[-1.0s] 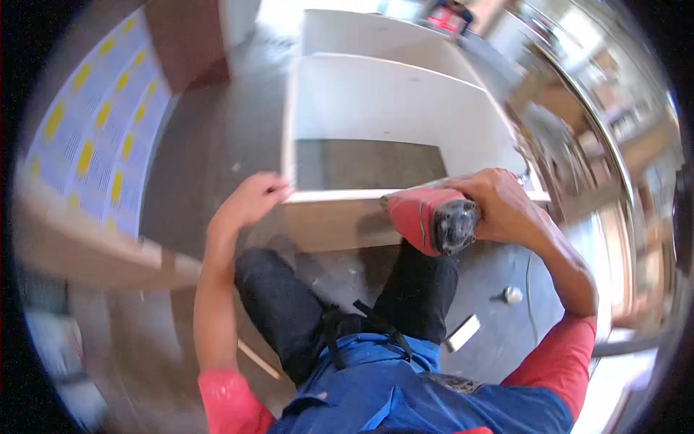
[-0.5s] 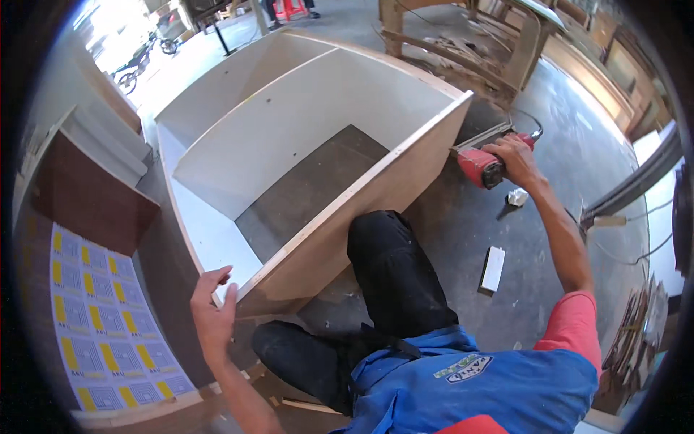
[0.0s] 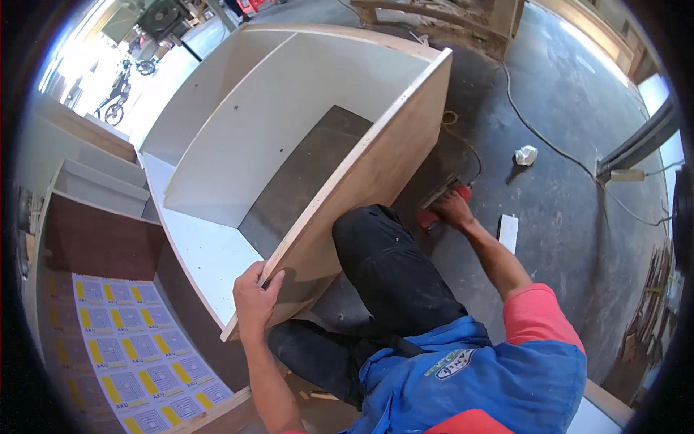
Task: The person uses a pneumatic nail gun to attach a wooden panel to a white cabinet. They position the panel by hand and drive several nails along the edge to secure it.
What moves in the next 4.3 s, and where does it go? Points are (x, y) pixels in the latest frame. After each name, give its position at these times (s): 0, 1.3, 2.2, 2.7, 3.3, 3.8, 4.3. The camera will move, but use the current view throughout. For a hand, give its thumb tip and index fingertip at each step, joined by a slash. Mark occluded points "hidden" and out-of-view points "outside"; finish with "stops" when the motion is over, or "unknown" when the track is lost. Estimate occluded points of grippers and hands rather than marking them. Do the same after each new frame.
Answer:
red pneumatic nail gun: (442, 204) (389, 255) hidden hidden hidden hidden hidden
left hand: (282, 276)/(274, 266) (267, 250)/(273, 263) (269, 246)/(275, 247) (260, 248)/(264, 246) stops
right hand: (438, 211)/(432, 207) (297, 142)/(277, 120) (310, 184)/(317, 167) (309, 186)/(313, 169) (303, 189)/(305, 173) (294, 186)/(299, 170) (294, 185)/(298, 168)

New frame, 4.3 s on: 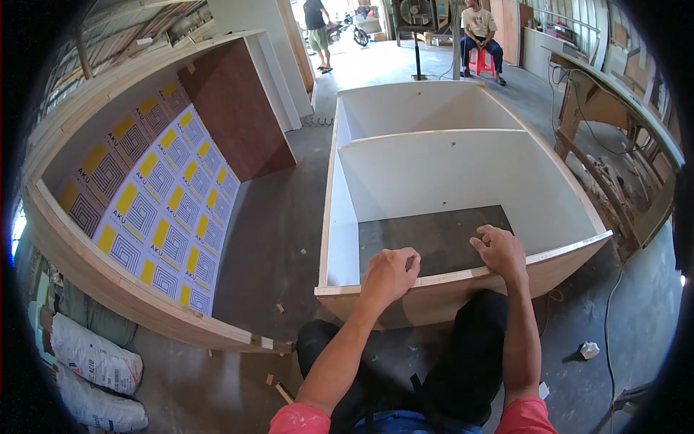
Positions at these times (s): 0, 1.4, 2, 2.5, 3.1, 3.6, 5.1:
left hand: (416, 259)/(415, 260) (420, 256)/(419, 260) (422, 258)/(420, 261) (426, 257)/(423, 261) (430, 258)/(427, 263) (420, 258)/(417, 259) (318, 289)/(322, 283)
right hand: (475, 240)/(483, 231) (481, 237)/(487, 228) (481, 237)/(488, 227) (485, 236)/(491, 227) (491, 240)/(497, 234) (476, 243)/(482, 240) (527, 341)/(521, 340)

